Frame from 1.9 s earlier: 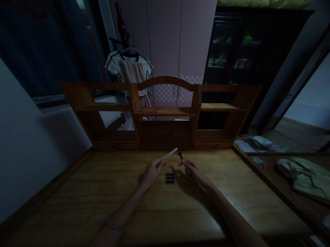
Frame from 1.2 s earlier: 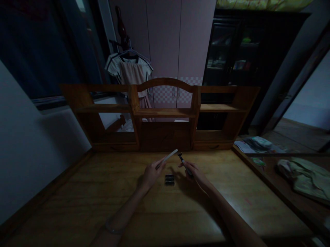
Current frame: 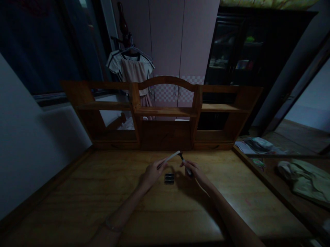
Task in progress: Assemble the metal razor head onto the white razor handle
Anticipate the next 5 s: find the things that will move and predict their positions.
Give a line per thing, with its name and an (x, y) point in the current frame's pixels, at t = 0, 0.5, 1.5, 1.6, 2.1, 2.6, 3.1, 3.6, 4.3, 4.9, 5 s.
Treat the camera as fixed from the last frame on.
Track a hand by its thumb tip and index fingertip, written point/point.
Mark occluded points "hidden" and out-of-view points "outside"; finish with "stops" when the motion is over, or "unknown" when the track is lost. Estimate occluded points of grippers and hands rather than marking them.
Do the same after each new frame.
right hand: (186, 162)/(182, 167) (186, 162)/(182, 166) (185, 164)/(183, 167) (185, 164)/(183, 167) (185, 164)/(184, 164) (187, 163)/(186, 162) stops

